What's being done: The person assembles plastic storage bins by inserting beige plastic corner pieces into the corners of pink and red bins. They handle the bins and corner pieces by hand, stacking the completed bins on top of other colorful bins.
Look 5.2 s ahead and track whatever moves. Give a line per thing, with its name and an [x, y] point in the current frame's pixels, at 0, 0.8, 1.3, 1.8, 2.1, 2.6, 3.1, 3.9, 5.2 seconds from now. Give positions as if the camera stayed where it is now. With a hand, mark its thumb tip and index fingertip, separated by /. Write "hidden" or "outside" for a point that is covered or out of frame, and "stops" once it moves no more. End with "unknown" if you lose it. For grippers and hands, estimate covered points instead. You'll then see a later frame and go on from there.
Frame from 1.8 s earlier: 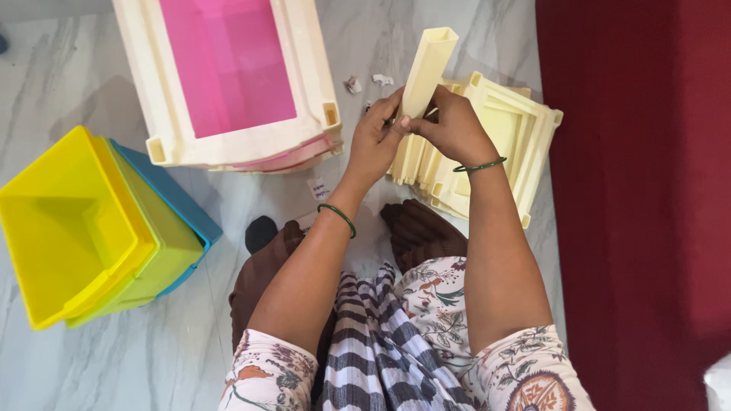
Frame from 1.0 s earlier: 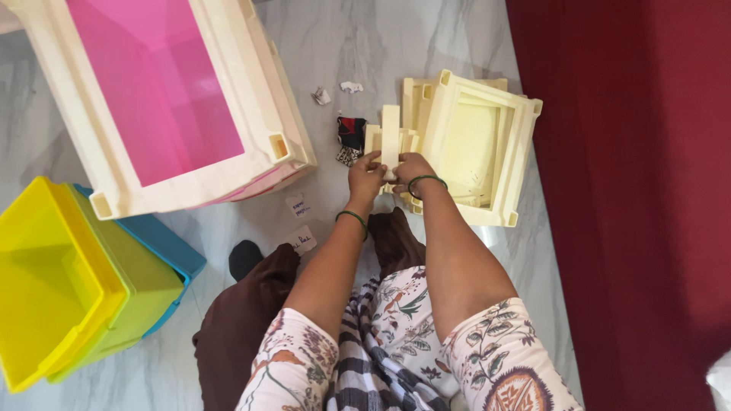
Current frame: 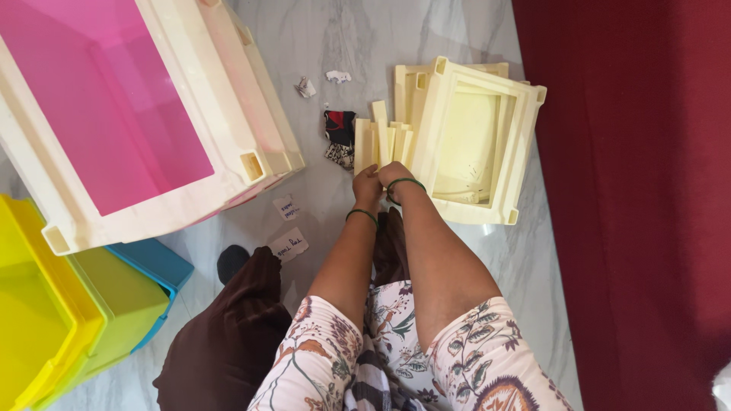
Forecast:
beige corner post: [382, 134] [394, 174] stops
beige rectangular rack frame: [97, 97] [97, 97] [97, 97] [160, 103] [163, 118] [176, 142] [175, 141] [136, 134] [136, 134]
pink plastic bin: [107, 103] [107, 103] [107, 103] [163, 100] [169, 115] [183, 137] [183, 135] [140, 129] [140, 129]
beige rack with red bin: [268, 131] [268, 131] [268, 131] [239, 200] [238, 210] hidden hidden hidden [284, 140]
left hand: [386, 171]/[377, 163] [367, 135]/[366, 117] [262, 228]/[233, 194] [260, 197]/[253, 185] [262, 215]/[262, 208] [279, 233]/[269, 223] [260, 233]/[266, 218] [216, 64]/[195, 32] outside
right hand: [384, 176]/[380, 181] [373, 124]/[370, 107] [259, 219]/[237, 194] [281, 200]/[247, 169] [279, 216]/[267, 198] [292, 248]/[281, 226] [292, 246]/[267, 210] [257, 74]/[239, 24] outside

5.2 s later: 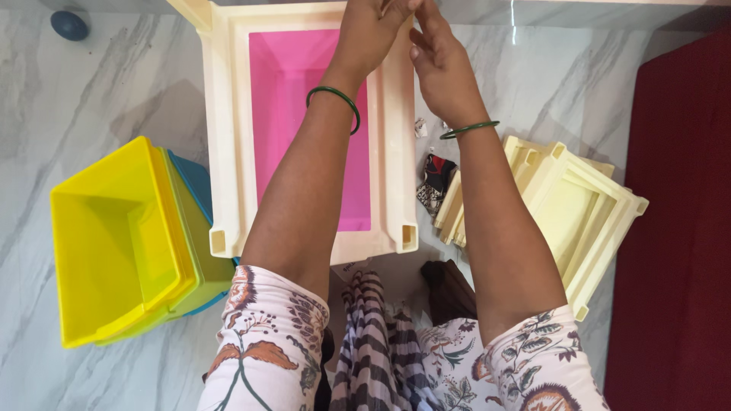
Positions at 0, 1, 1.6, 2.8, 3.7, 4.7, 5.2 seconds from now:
beige corner post: hidden [461, 60] [526, 122] [459, 187] [468, 238] hidden hidden
left hand: outside/[407, 1] [471, 47]/[463, 36] [507, 152]/[511, 118] [459, 217]/[453, 202] [464, 159]/[472, 130] [186, 102]/[175, 86] outside
right hand: [413, 49]/outside [464, 81]/[479, 37] [513, 154]/[516, 132] [462, 216]/[459, 209] [475, 164]/[473, 125] [215, 122]/[194, 78] [184, 60]/outside

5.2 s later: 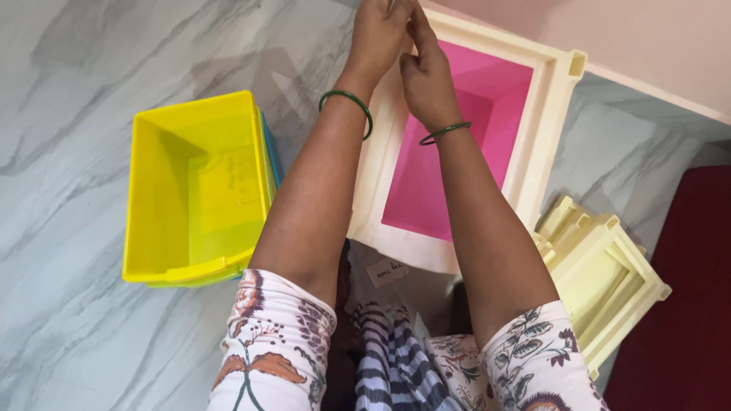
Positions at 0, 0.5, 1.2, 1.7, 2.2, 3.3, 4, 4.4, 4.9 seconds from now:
beige corner post: hidden hidden [408, 11] [402, 13] hidden [650, 231] [503, 270] [509, 268] [520, 287]
left hand: outside/[406, 3] [405, 5]/[402, 13] [411, 11]/[405, 16] [409, 14]/[400, 9] [412, 8]/[406, 13] [598, 266]/[626, 234] [493, 286]/[494, 272] [506, 288]/[499, 270] [530, 274]/[524, 257]
right hand: [407, 61]/[415, 1] [386, 78]/[415, 16] [390, 82]/[414, 21] [384, 74]/[416, 15] [383, 65]/[410, 11] [595, 267]/[592, 248] [501, 296]/[504, 283] [503, 303]/[509, 290] [552, 243]/[558, 229]

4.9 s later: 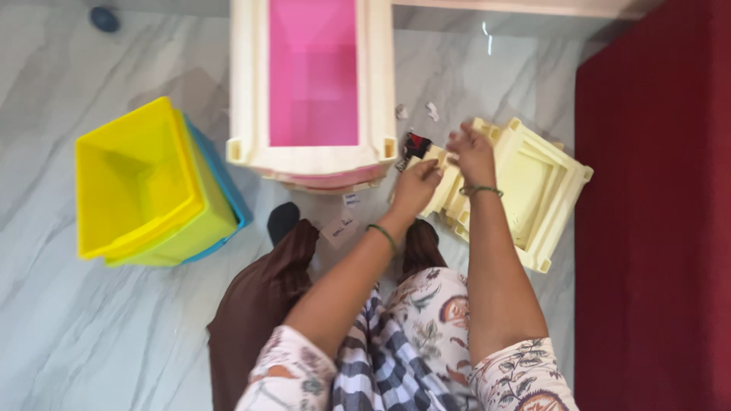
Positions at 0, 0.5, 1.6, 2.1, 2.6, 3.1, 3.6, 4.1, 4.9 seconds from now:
beige corner post: [445, 192] [437, 212] stops
beige rectangular rack frame: [313, 69] [313, 69] [304, 92] [306, 85] [302, 86] [291, 78] stops
left hand: [439, 171]/[434, 159] [284, 167]/[286, 162] [233, 176]/[243, 173] [262, 172]/[262, 170] [268, 177]/[258, 174] [248, 160]/[239, 161] [240, 155]/[232, 151] [207, 154]/[228, 149] [219, 163]/[232, 152]
right hand: [456, 139]/[462, 125] [362, 149]/[360, 132] [391, 168]/[388, 169] [399, 159]/[392, 162] [386, 162]/[407, 152] [381, 149]/[400, 141] [394, 136]/[389, 132] [410, 128]/[386, 131] [397, 134]/[389, 132]

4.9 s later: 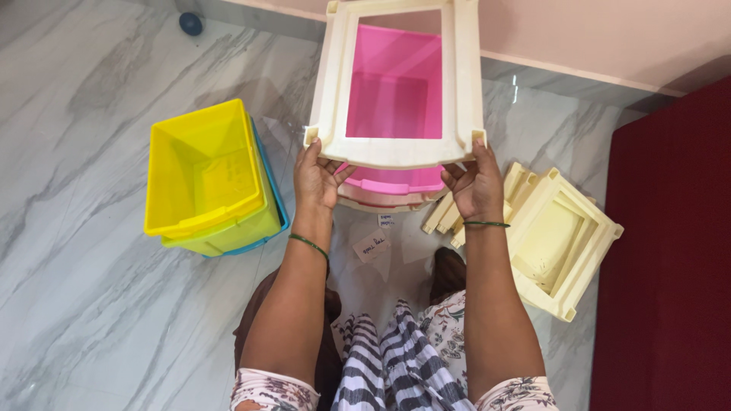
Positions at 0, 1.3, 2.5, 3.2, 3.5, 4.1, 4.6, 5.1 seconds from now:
beige rectangular rack frame: [396, 75] [530, 101] [544, 203] [539, 208] [544, 215] [560, 243] stops
pink plastic bin: [394, 100] [394, 100] [394, 100] [394, 100] [394, 100] [394, 100] [382, 117] [378, 106]
left hand: [316, 138]/[324, 133] [444, 145]/[441, 127] [485, 216]/[486, 211] [471, 227]/[465, 215] [488, 215]/[478, 207] [446, 186]/[441, 174] [361, 190]/[350, 179] [348, 178]/[346, 176]
right hand: [480, 141]/[469, 140] [582, 184]/[571, 177] [545, 247]/[530, 254] [530, 237]/[518, 244] [527, 223]/[517, 231] [485, 186]/[480, 180] [396, 195]/[398, 190] [401, 180]/[403, 175]

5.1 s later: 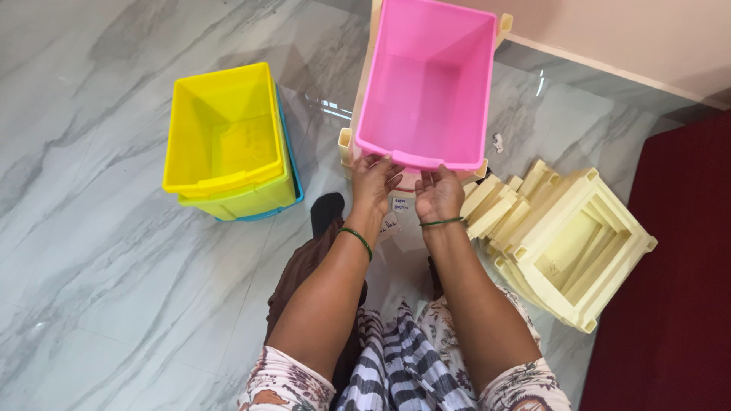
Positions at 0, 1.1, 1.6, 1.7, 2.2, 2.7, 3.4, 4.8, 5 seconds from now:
pink plastic bin: [428, 85] [439, 66] [423, 60] [413, 60] [264, 65] [196, 97] [195, 124] [233, 130] [233, 130]
left hand: [389, 154]/[386, 153] [398, 132]/[396, 132] [373, 132]/[373, 127] [362, 131]/[360, 126] [228, 131]/[226, 134] [171, 151]/[173, 156] [182, 161]/[179, 161] [363, 149]/[341, 124] [364, 157]/[349, 126]
right hand: [440, 164]/[441, 159] [476, 144]/[477, 155] [464, 136]/[467, 139] [452, 136]/[457, 134] [318, 146]/[323, 110] [270, 166]/[262, 123] [263, 191]/[251, 151] [394, 161]/[391, 140] [391, 160]/[387, 139]

